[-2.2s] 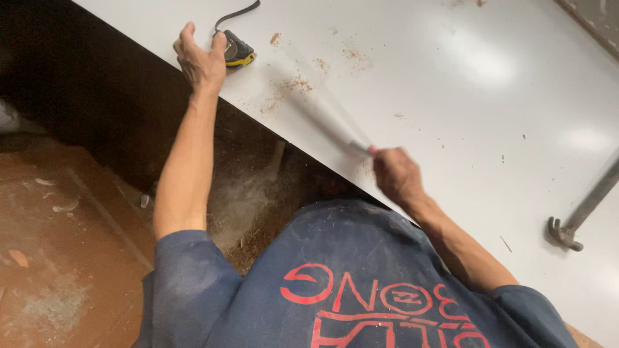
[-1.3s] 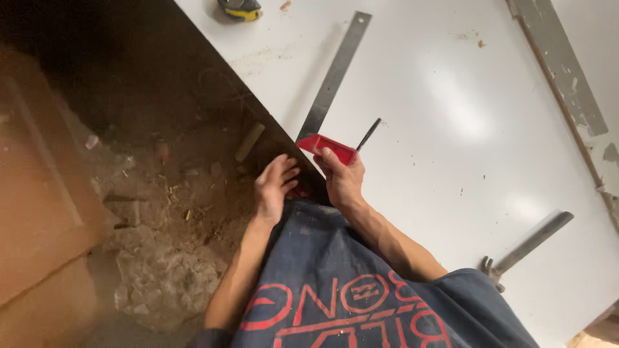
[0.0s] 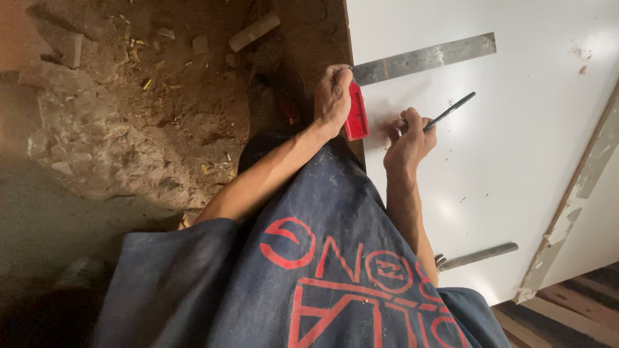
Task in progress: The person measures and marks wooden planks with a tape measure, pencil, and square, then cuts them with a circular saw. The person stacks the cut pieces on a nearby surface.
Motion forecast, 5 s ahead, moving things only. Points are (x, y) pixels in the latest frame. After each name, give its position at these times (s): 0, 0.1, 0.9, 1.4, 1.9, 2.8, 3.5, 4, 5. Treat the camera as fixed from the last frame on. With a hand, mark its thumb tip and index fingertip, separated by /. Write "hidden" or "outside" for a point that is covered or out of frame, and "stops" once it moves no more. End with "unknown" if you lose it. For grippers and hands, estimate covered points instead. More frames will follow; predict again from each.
steel try square with red handle: (397, 67) (396, 66) (398, 67) (397, 67) (398, 67) (380, 67) (378, 64) (376, 64) (291, 18)
black pen: (446, 113) (445, 112) (447, 107) (446, 108) (447, 106) (520, 68) (511, 66) (503, 69) (395, 86)
left hand: (345, 69)/(349, 71) (345, 69)/(349, 70) (344, 71)/(347, 74) (344, 69)/(346, 73) (343, 69)/(345, 71) (332, 71)/(330, 71) (330, 68)/(330, 68) (330, 66)/(330, 64) (230, 33)/(238, 34)
right hand: (411, 110)/(415, 121) (411, 109)/(415, 122) (412, 106)/(416, 119) (412, 105)/(415, 118) (425, 106)/(419, 113) (506, 46)/(504, 42) (503, 44)/(501, 45) (500, 45)/(499, 48) (370, 62)/(368, 65)

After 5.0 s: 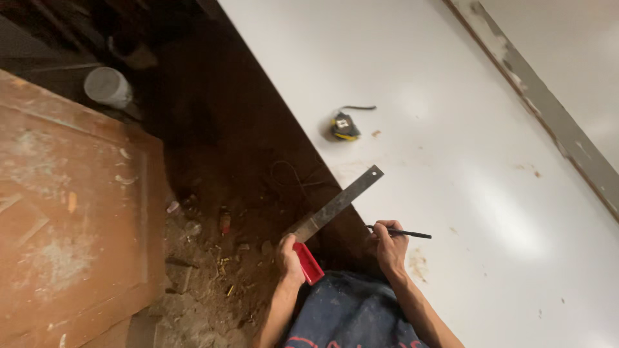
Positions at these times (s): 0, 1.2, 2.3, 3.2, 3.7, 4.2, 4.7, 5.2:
steel try square with red handle: (324, 216) (208, 57) outside outside outside outside outside outside
black pen: (401, 232) (255, 31) outside outside outside outside outside outside
left hand: (290, 237)/(295, 235) (178, 74)/(182, 77) outside outside outside outside outside outside
right hand: (378, 224)/(378, 226) (233, 38)/(235, 42) outside outside outside outside outside outside

